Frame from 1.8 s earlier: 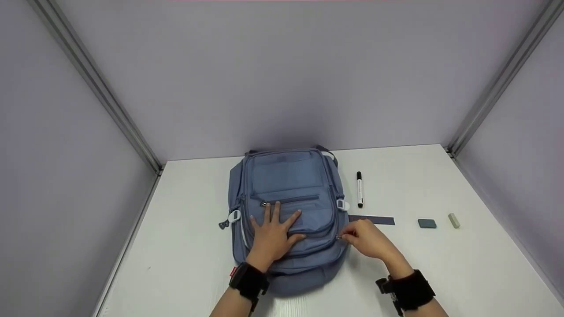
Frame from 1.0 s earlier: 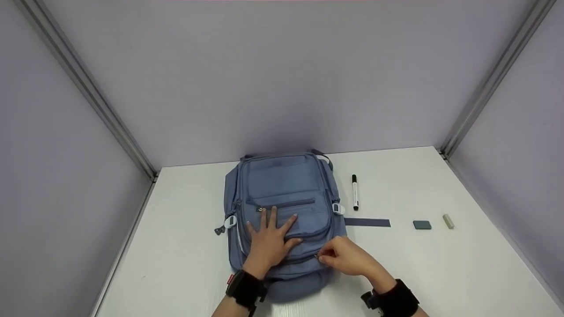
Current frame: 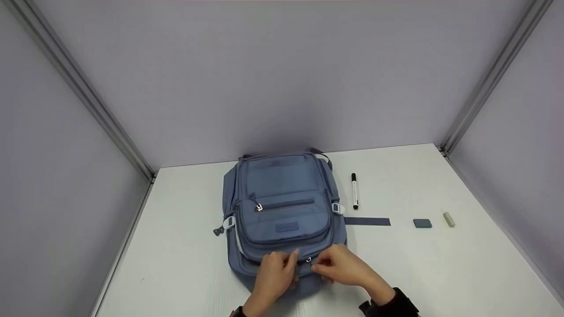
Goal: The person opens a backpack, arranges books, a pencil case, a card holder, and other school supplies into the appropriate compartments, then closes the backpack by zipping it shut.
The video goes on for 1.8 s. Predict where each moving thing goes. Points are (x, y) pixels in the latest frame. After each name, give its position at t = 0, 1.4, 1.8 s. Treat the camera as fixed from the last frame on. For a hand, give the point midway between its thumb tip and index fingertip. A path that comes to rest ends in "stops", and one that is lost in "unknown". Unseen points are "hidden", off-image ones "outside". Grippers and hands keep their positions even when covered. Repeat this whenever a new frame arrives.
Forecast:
right hand: (313, 273) (312, 254) unknown

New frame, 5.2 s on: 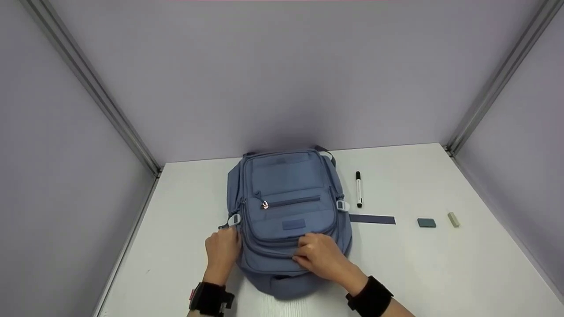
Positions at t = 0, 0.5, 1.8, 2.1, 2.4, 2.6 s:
left hand: (232, 237) (232, 220) (232, 205) (239, 200) (241, 201) unknown
right hand: (292, 259) (292, 258) (292, 259) (294, 256) (302, 240) unknown

